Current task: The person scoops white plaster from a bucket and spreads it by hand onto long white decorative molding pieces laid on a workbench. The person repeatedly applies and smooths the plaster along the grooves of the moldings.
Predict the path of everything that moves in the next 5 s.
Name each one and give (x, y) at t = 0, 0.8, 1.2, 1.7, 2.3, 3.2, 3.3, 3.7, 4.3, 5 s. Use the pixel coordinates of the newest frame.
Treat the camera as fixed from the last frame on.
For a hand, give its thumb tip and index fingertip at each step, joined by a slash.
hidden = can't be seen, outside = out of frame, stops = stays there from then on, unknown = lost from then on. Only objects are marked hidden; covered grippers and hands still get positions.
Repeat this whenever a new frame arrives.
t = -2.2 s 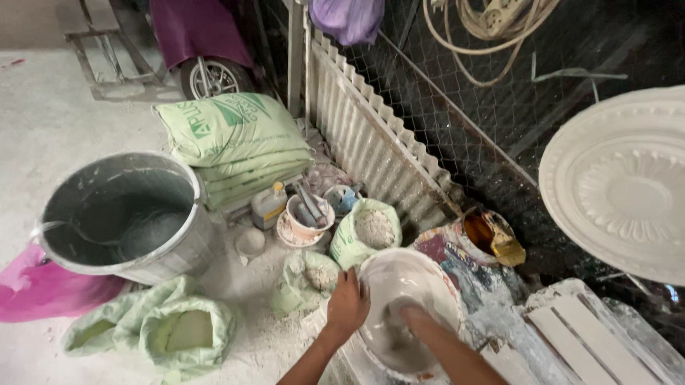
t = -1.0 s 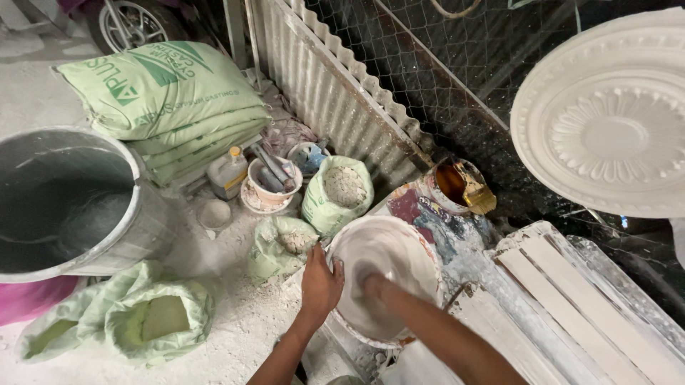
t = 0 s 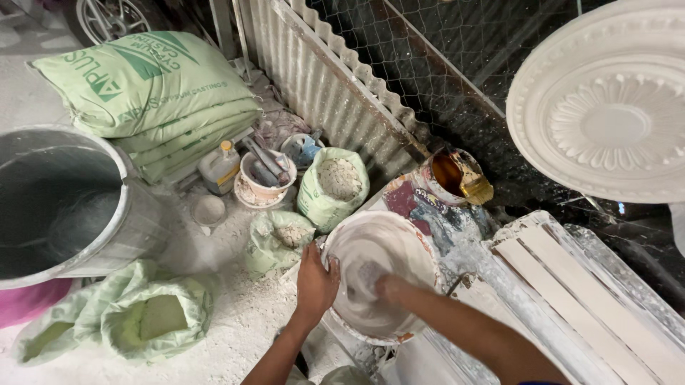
plaster-coated orange bucket: (380, 277) (379, 277) (381, 278) (386, 283) (381, 277) (381, 279) (381, 278) (382, 278) (377, 276) (361, 271)
left hand: (333, 257)/(316, 242) (333, 256)/(313, 239) (333, 260)/(317, 246) (337, 259)/(317, 242) (334, 255)/(314, 240) (335, 259)/(313, 244) (335, 259)/(313, 243) (335, 260)/(311, 244) (331, 258)/(315, 243) (322, 256)/(296, 237)
right hand: (359, 300)/(353, 285) (363, 305)/(354, 282) (352, 307)/(347, 284) (351, 308)/(347, 284) (347, 309)/(343, 284) (359, 289)/(358, 265) (352, 297)/(352, 273) (360, 295)/(354, 269) (361, 298)/(361, 294) (380, 270)/(378, 265)

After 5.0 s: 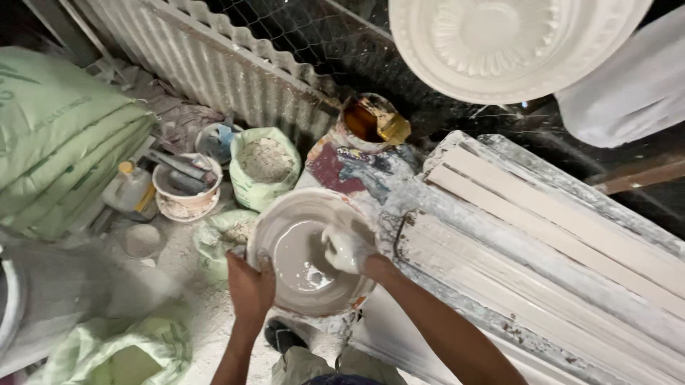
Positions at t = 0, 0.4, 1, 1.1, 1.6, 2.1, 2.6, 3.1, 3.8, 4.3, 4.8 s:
plaster-coated orange bucket: (311, 253) (296, 237) (304, 144) (326, 139) (377, 155) (361, 161) (360, 168) (376, 171) (462, 219) (587, 297) outside
left hand: (267, 253)/(233, 245) (240, 234)/(219, 236) (242, 119)/(227, 118) (276, 108)/(260, 107) (351, 124)/(342, 109) (338, 143)/(332, 140) (341, 154)/(335, 157) (367, 161)/(361, 162) (473, 219)/(468, 221) (637, 319)/(635, 319) outside
right hand: (333, 245)/(329, 240) (354, 219)/(361, 220) (374, 159)/(370, 159) (386, 156)/(380, 157) (409, 172)/(403, 172) (391, 175)/(389, 182) (390, 181)/(388, 185) (405, 184)/(402, 192) (475, 229)/(474, 237) (579, 291)/(575, 298) outside

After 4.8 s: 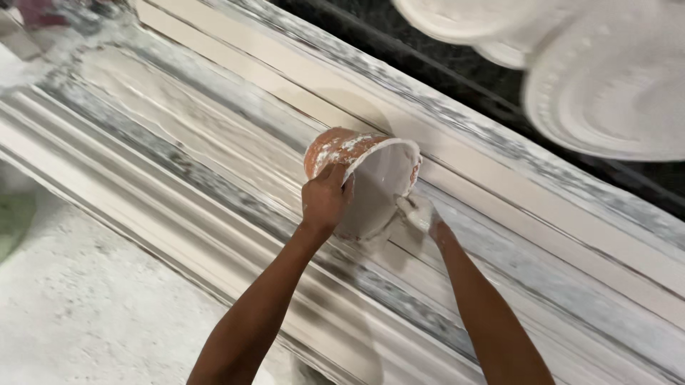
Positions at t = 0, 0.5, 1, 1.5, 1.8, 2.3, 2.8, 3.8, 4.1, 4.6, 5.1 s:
plaster-coated orange bucket: (362, 182) (419, 225) (480, 254) (568, 311) (617, 353) outside outside outside outside outside outside
left hand: (350, 176)/(344, 171) (419, 228)/(413, 228) (496, 266)/(492, 263) (611, 342)/(604, 340) outside/(659, 378) outside/(639, 383) outside outside outside outside outside
right hand: (396, 199)/(396, 211) (451, 237)/(449, 231) (512, 267)/(507, 266) (590, 328)/(581, 330) (634, 367)/(624, 369) outside outside outside outside outside outside

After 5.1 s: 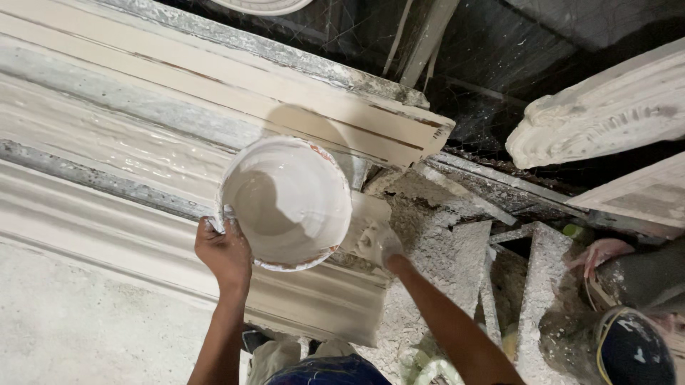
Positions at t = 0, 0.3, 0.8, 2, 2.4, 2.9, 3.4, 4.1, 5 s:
plaster-coated orange bucket: (285, 203) (278, 204) (273, 202) (259, 202) (216, 201) (109, 200) outside outside outside
left hand: (230, 207)/(232, 213) (223, 210)/(226, 210) (217, 211)/(221, 219) (198, 214)/(204, 226) (151, 230)/(156, 232) (25, 246)/(51, 254) outside outside outside
right hand: (361, 248)/(365, 243) (365, 250)/(358, 243) (362, 251)/(358, 243) (356, 246)/(374, 218) (342, 206)/(353, 191) (256, 158)/(251, 163) (111, 131)/(106, 138) outside outside

